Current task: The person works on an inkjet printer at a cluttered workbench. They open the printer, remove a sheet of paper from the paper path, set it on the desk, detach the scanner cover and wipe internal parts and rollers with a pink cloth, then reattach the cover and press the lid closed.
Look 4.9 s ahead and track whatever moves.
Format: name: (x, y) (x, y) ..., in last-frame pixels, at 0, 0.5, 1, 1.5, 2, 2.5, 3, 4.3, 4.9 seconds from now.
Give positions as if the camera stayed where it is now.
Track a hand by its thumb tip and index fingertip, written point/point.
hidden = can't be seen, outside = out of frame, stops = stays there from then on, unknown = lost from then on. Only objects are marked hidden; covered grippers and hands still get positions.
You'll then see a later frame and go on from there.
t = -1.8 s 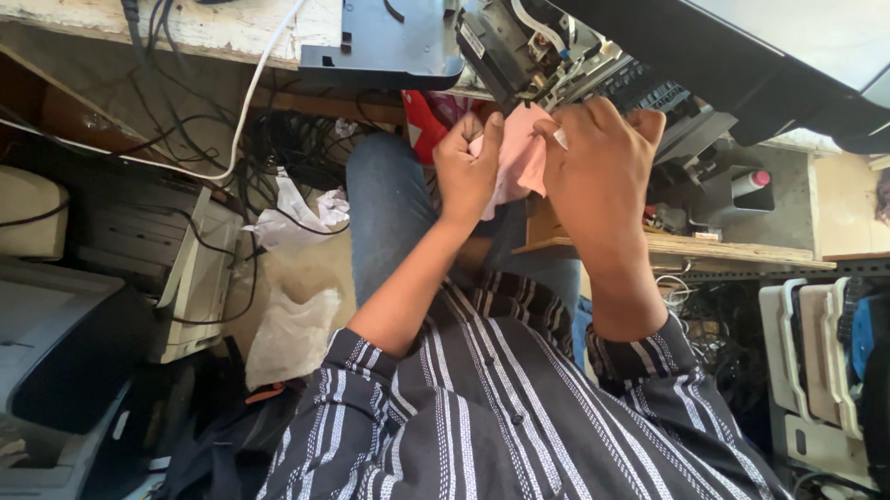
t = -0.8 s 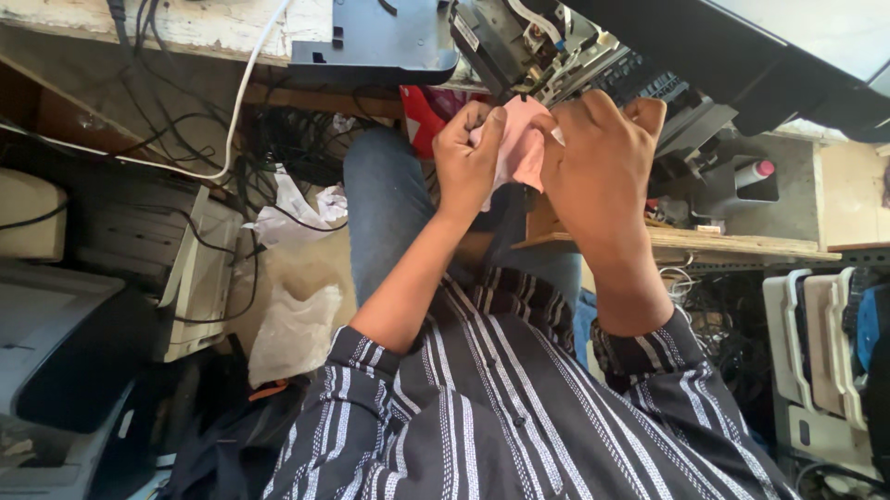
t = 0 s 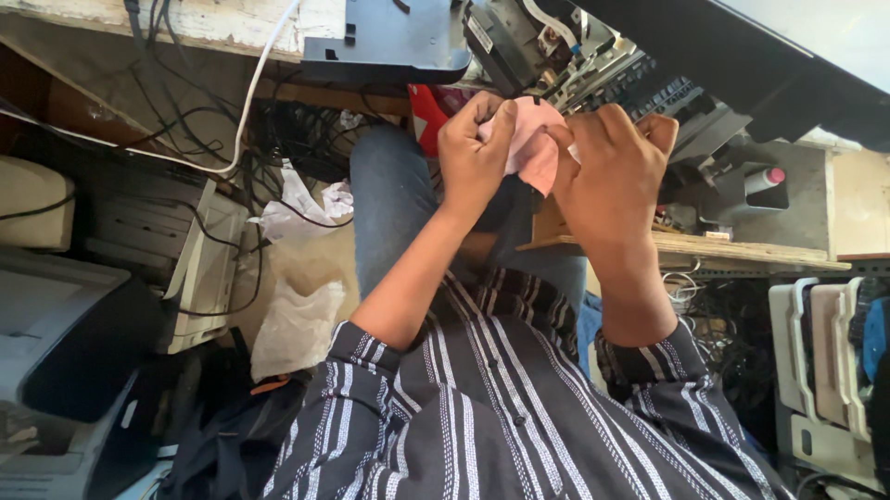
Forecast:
pink cloth: (533, 139) (535, 142) (532, 141) (532, 141) (533, 146) (534, 146) (532, 146) (502, 151) (493, 142)
left hand: (512, 102)/(505, 121) (512, 116)/(502, 141) (509, 109)/(500, 131) (507, 113)/(498, 138) (511, 123)/(503, 147) (510, 129)/(503, 154) (507, 132)/(498, 160) (508, 126)/(483, 140) (485, 127)/(474, 141)
right hand: (556, 131)/(573, 140) (567, 135)/(572, 137) (560, 131)/(569, 138) (555, 132)/(574, 142) (566, 134)/(576, 139) (551, 131)/(577, 137) (562, 131)/(570, 129) (546, 174)/(540, 148) (562, 142)/(575, 156)

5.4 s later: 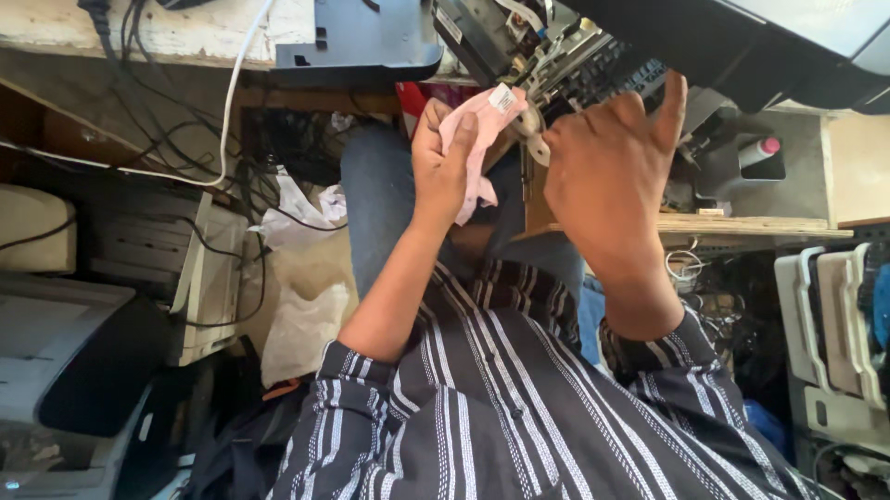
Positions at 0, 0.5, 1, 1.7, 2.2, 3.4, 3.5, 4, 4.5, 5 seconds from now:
pink cloth: (480, 136) (485, 136) (511, 146) (516, 138) (492, 149) (541, 129) (543, 145) (514, 234) (718, 185) (683, 185)
left hand: (468, 116)/(458, 132) (474, 119)/(467, 129) (532, 167)/(506, 173) (473, 103)/(464, 125) (451, 131)/(450, 141) (532, 239)/(532, 225) (528, 224)/(526, 219) (522, 285)/(550, 267) (480, 209)/(483, 208) (343, 127)/(311, 83)
right hand: (559, 143)/(566, 151) (546, 120)/(557, 131) (542, 129)/(521, 111) (590, 132)/(570, 130) (545, 133)/(527, 124) (535, 171)/(541, 156) (540, 187)/(546, 172) (586, 256)/(568, 256) (726, 194)/(736, 166) (405, 145)/(400, 57)

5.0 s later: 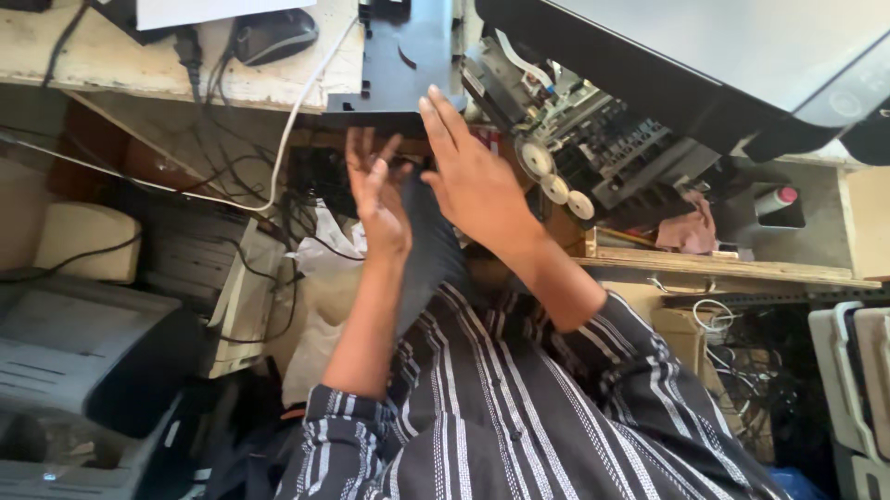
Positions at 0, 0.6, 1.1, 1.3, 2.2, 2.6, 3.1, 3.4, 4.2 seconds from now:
black plastic printer side cover: (403, 58) (416, 191) (469, 192) (478, 186) (437, 224) (447, 223) (444, 223) (453, 227) (456, 233)
black inkjet printer: (681, 81) (681, 81) (681, 81) (681, 81) (663, 111) (640, 105) (652, 95) (652, 93) (648, 99)
left hand: (378, 165)/(354, 128) (363, 229)/(444, 158) (447, 209)/(492, 191) (447, 208)/(490, 190) (404, 242)/(461, 227) (425, 236)/(475, 226) (423, 234)/(471, 223) (433, 237)/(480, 232) (447, 251)/(487, 248)
right hand: (431, 182)/(430, 108) (519, 275)/(515, 257) (661, 226)/(700, 163) (653, 194)/(631, 174) (623, 247)/(599, 218) (612, 225)/(598, 213) (634, 220)/(608, 205) (628, 226)/(607, 208) (625, 227)/(606, 213)

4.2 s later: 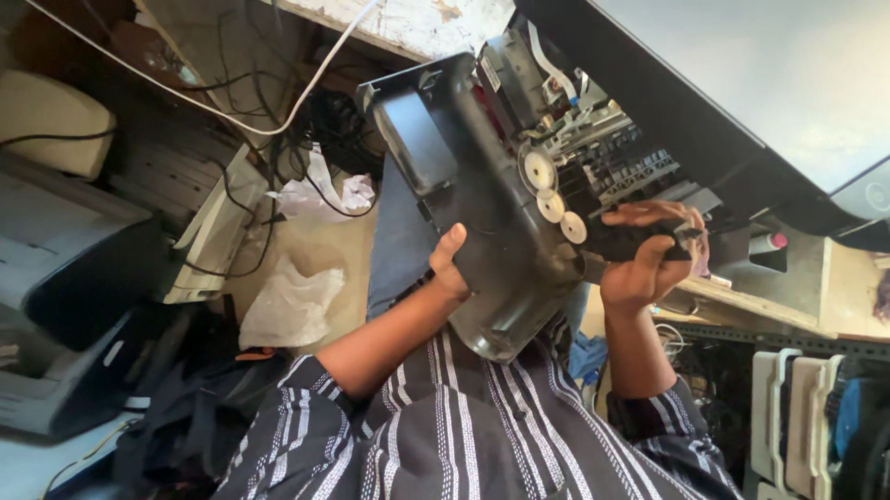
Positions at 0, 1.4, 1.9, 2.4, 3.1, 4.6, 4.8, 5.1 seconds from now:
black plastic printer side cover: (473, 208) (446, 216) (458, 207) (463, 210) (472, 159) (517, 116) (519, 94) (531, 69)
black inkjet printer: (716, 118) (701, 142) (696, 140) (691, 163) (744, 127) (782, 103) (804, 95) (784, 93)
left hand: (454, 225)/(494, 230) (431, 232)/(472, 234) (432, 222)/(473, 217) (443, 216)/(487, 227) (464, 144)/(510, 153) unknown
right hand: (664, 235)/(638, 219) (647, 247)/(623, 225) (651, 244)/(629, 225) (643, 249)/(621, 226) (606, 225)/(592, 178) (514, 191)/(601, 134) (508, 169)/(590, 116) (518, 109)/(597, 65)

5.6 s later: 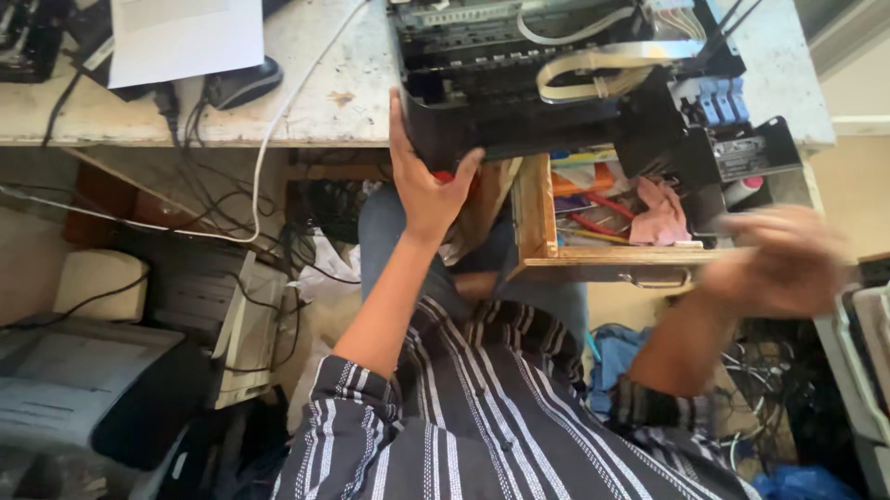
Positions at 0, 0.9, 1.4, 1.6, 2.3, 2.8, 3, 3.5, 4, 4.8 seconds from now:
black plastic printer side cover: (424, 122) (389, 80) (385, 84) (379, 86) (379, 91) (389, 88) (404, 84) (437, 97) (474, 115) (449, 135)
black inkjet printer: (577, 69) (549, 58) (570, 6) (570, 9) (570, 9) (570, 9) (548, 10) outside (593, 1) (612, 47)
left hand: (475, 153)/(393, 101) (434, 109)/(363, 56) (429, 116)/(370, 57) (425, 118)/(367, 67) (426, 117)/(369, 65) (432, 117)/(370, 64) (434, 112)/(377, 61) (503, 177)/(421, 116) (509, 190)/(473, 140) (407, 5)/outside
right hand: (782, 232)/(773, 227) (684, 174)/(693, 158) (876, 252)/(818, 238) (814, 470)/(706, 379) (770, 446)/(711, 338) (647, 276)/(667, 204) (521, 220)/(523, 178) (536, 160)/(581, 95) (611, 149)/(631, 93) (553, 206)/(570, 200)

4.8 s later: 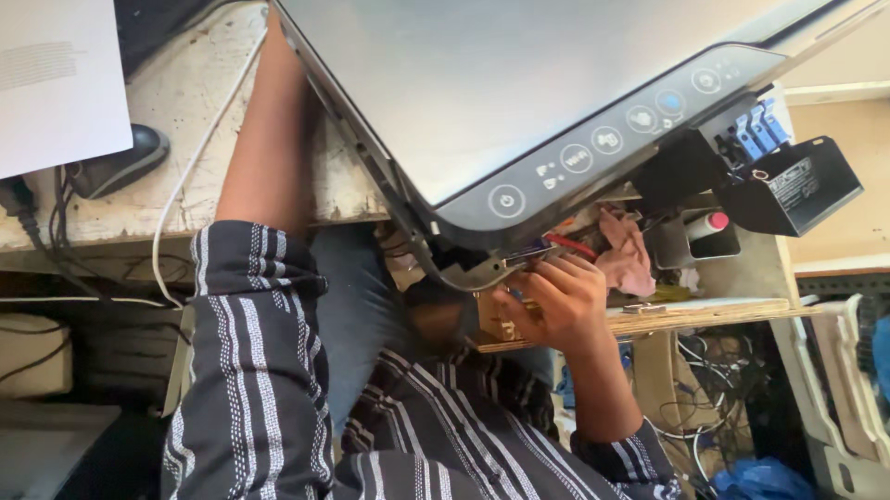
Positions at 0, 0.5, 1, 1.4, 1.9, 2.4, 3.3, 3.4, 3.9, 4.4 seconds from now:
black plastic printer side cover: (382, 187) (404, 209) (398, 199) stops
black inkjet printer: (556, 104) (560, 114) (571, 75) stops
black printer power cable: (211, 34) (199, 52) (199, 77) (219, 38) (214, 30) (208, 54) (222, 50) (220, 51) (231, 42) (224, 46)
left hand: (319, 20)/(320, 8) (319, 31)/(316, 25) (325, 20)/(328, 16) (313, 7)/(304, 30) (309, 6)/(313, 21) (310, 3)/(311, 35) (317, 19)/(312, 43) (319, 18)/(312, 44) (307, 8)/(318, 48) (289, 7)/(307, 26)
right hand: (500, 289)/(517, 284) (498, 291)/(515, 285) (469, 282)/(495, 273) (462, 270)/(501, 260) (461, 266)/(501, 257) (463, 263)/(503, 256) (467, 265)/(498, 257) (468, 262)/(499, 255) (466, 270)/(499, 263) (874, 93)/outside

